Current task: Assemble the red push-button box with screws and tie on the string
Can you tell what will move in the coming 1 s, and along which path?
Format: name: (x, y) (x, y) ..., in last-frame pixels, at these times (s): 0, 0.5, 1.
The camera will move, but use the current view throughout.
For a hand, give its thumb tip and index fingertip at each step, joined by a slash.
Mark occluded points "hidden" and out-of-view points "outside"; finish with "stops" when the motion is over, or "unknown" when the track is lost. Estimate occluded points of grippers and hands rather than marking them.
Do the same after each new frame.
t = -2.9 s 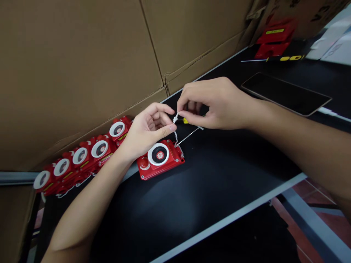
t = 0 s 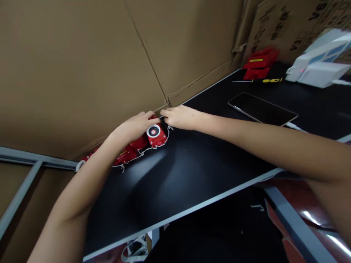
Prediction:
green and yellow screwdriver: (163, 118) (183, 120) (183, 120)
left hand: (141, 123)/(159, 125) (189, 206)/(192, 209) (186, 196)/(199, 188)
right hand: (168, 120)/(168, 122) (228, 114)/(241, 104) unknown

